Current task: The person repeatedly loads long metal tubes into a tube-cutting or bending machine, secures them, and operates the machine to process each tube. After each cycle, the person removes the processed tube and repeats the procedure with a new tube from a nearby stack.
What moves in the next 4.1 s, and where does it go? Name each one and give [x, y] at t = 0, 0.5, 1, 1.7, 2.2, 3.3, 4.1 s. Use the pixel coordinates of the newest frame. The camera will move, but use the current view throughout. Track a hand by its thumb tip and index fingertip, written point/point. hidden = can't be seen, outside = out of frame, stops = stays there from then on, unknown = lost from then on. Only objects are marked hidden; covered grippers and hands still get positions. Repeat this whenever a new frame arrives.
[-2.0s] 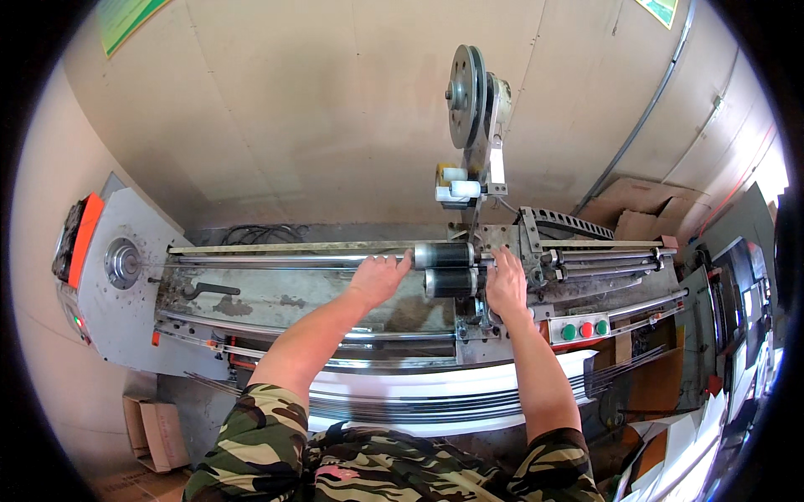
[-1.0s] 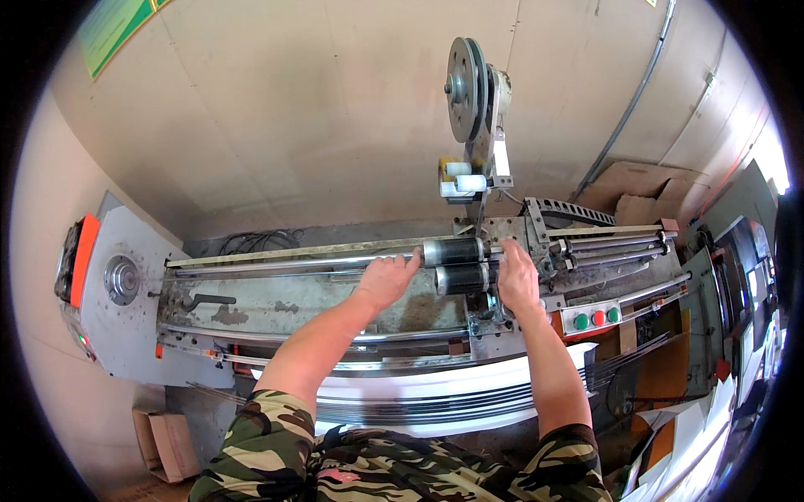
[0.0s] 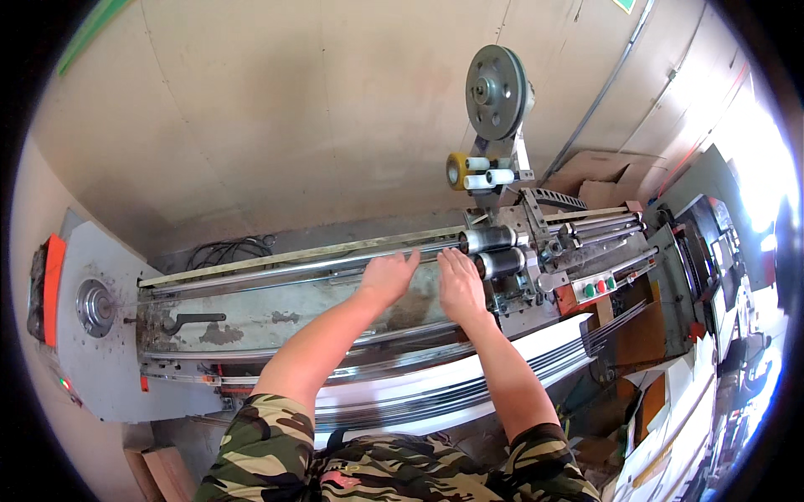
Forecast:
long thin dark rod: [308, 280] [274, 282] [267, 282] [375, 417] hidden hidden hidden
long thin dark rod: hidden hidden hidden hidden [434, 392] hidden [511, 260]
left hand: [403, 272]/[413, 251] [235, 295]/[244, 284] [149, 301]/[152, 294] [283, 433]/[283, 426] [354, 402]/[359, 393] [507, 218]/[497, 223] [500, 232]/[496, 218]
right hand: [446, 278]/[443, 255] [436, 267]/[436, 259] [368, 282]/[374, 272] [419, 421]/[425, 415] [479, 387]/[481, 383] [515, 268]/[523, 270] [519, 258]/[525, 255]

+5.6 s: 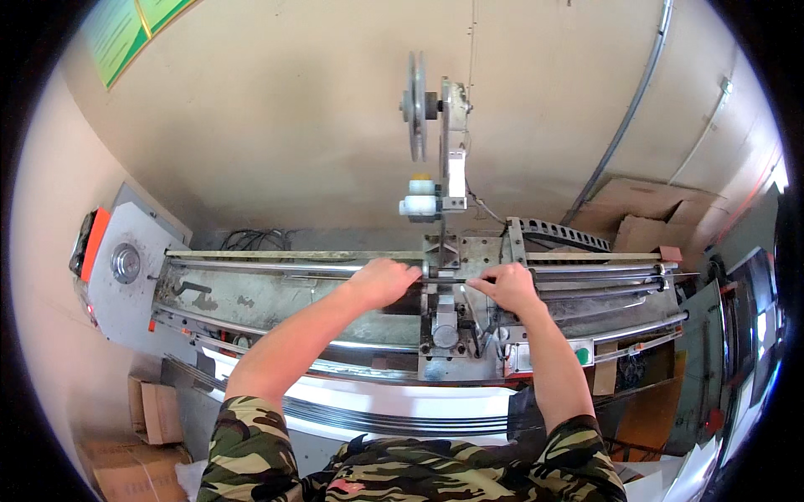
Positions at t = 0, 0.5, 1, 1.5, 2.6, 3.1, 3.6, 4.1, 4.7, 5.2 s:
long thin dark rod: [465, 280] [484, 275] [480, 277] [462, 283] [483, 285] [496, 281] [503, 277] [495, 278] [485, 275] [480, 274]
left hand: [406, 285]/[408, 278] [404, 278]/[406, 274] [412, 282]/[412, 267] [405, 279]/[408, 268] [405, 298]/[411, 280] [408, 305]/[417, 283] [417, 301]/[421, 281] [380, 318]/[375, 282] [343, 302]/[345, 278] [338, 284]/[341, 268]
right hand: [470, 284]/[482, 283] [544, 351]/[580, 331] [501, 278]/[509, 260] [473, 288]/[482, 282] [522, 379]/[529, 360] [532, 381]/[532, 362] [548, 307]/[563, 271] [542, 302]/[556, 267] stops

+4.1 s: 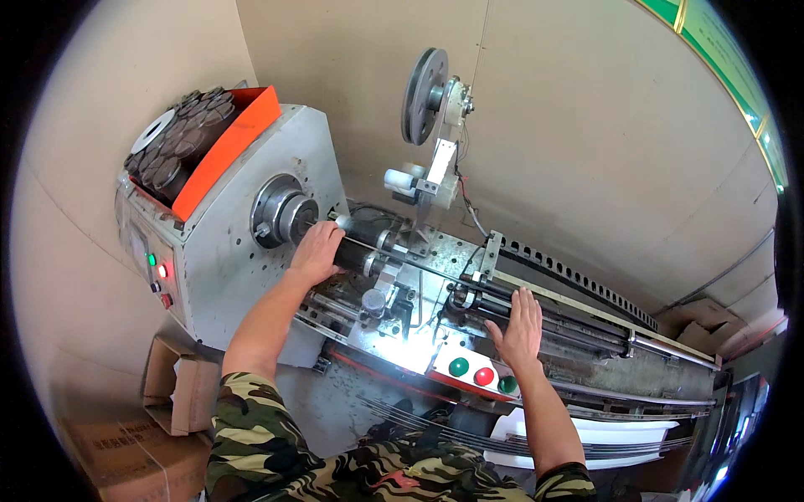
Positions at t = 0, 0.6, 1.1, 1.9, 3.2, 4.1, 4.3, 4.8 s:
long thin dark rod: [452, 279] [451, 278] [452, 278] [470, 286] [454, 277] [448, 269] stops
left hand: [339, 266]/[342, 234] [323, 246]/[330, 228] [326, 233]/[336, 224] [325, 237]/[335, 226] [333, 236]/[348, 222] stops
right hand: [492, 323]/[518, 293] [494, 323]/[520, 292] [495, 321]/[522, 293] [492, 317]/[520, 293] [483, 296]/[517, 286] stops

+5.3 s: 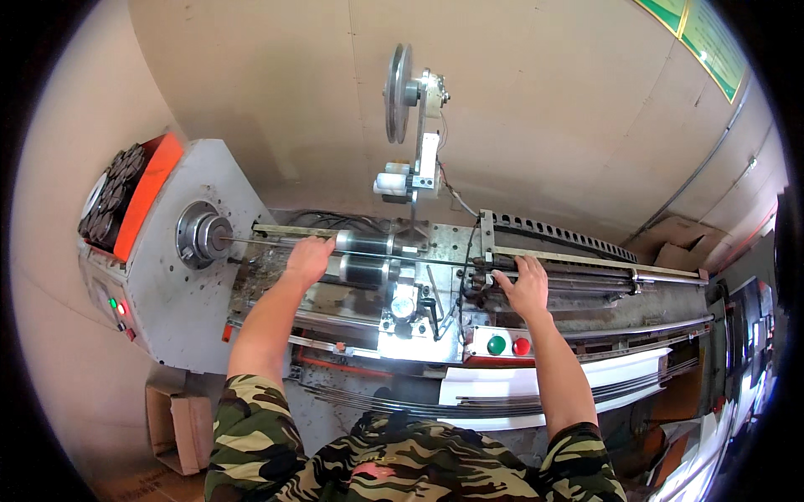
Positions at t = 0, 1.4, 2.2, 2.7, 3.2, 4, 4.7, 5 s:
long thin dark rod: [437, 261] [434, 260] [422, 258] [411, 256] [383, 254] [373, 253] stops
left hand: [324, 254]/[328, 247] [330, 255]/[337, 245] [337, 253]/[340, 247] [341, 254]/[347, 242] [343, 253]/[350, 242] [333, 251]/[337, 247] [335, 249]/[339, 246] [347, 254]/[352, 247]
right hand: [496, 275]/[518, 259] [497, 272]/[520, 258] [506, 270]/[526, 256] [478, 262]/[497, 244] [410, 255]/[425, 243] [397, 254]/[410, 245] [405, 252]/[418, 243] [415, 255]/[426, 246]

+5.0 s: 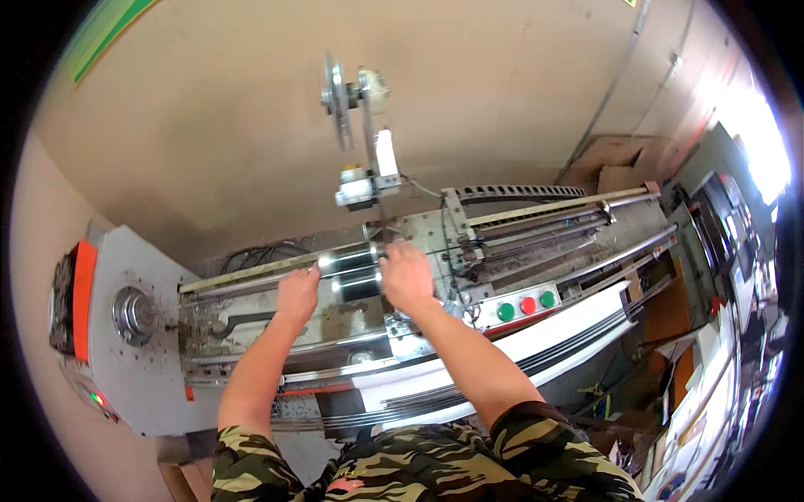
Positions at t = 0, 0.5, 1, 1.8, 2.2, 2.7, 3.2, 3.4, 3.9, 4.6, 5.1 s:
long thin dark rod: [333, 275] [317, 276] [316, 277] [320, 277] [315, 278] [313, 280] [311, 279] [307, 281] [295, 282] [304, 283] [307, 282]
left hand: [310, 282]/[313, 272] [326, 278]/[328, 263] [328, 277]/[331, 262] [302, 282]/[305, 276] [306, 284]/[309, 278] [309, 283]/[313, 272] [320, 281]/[324, 266] [321, 282]/[325, 266] [302, 286]/[308, 267] [317, 281]/[325, 262] [319, 279]/[324, 265]
right hand: [383, 261]/[391, 249] [397, 257]/[403, 242] [400, 256]/[407, 242] [381, 269]/[381, 247] [386, 270]/[384, 249] [387, 266]/[385, 247] [396, 263]/[395, 246] [399, 263]/[399, 246] [405, 259]/[406, 243] [401, 261]/[401, 244] [395, 262]/[396, 243]

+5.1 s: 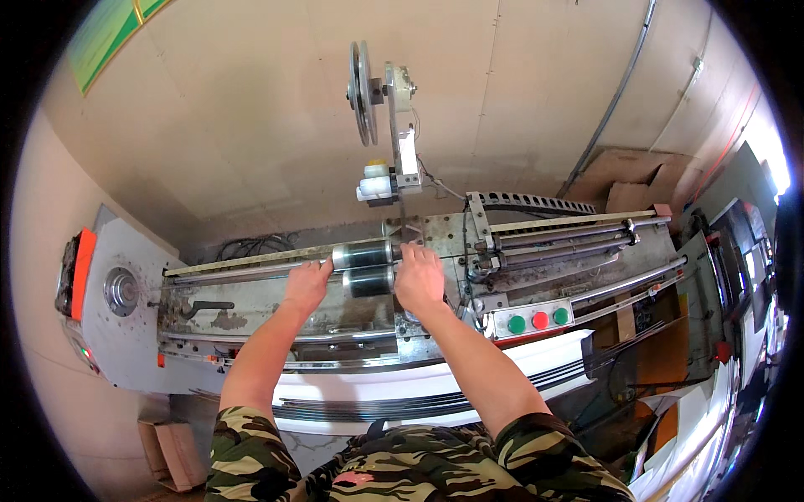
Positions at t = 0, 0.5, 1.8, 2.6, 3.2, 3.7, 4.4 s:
long thin dark rod: [309, 276] [309, 276] [304, 274] [289, 277] [280, 280] [259, 280] [245, 282]
left hand: [322, 274]/[329, 260] [319, 277]/[324, 264] [323, 278]/[330, 264] [330, 278]/[335, 260] [335, 278]/[340, 263] [312, 281]/[317, 271] [204, 289]/[213, 280]
right hand: [402, 266]/[405, 246] [399, 267]/[401, 248] [404, 265]/[406, 245] [409, 263]/[410, 245] [418, 260]/[422, 243] [411, 259]/[413, 244] [306, 283]/[312, 269]

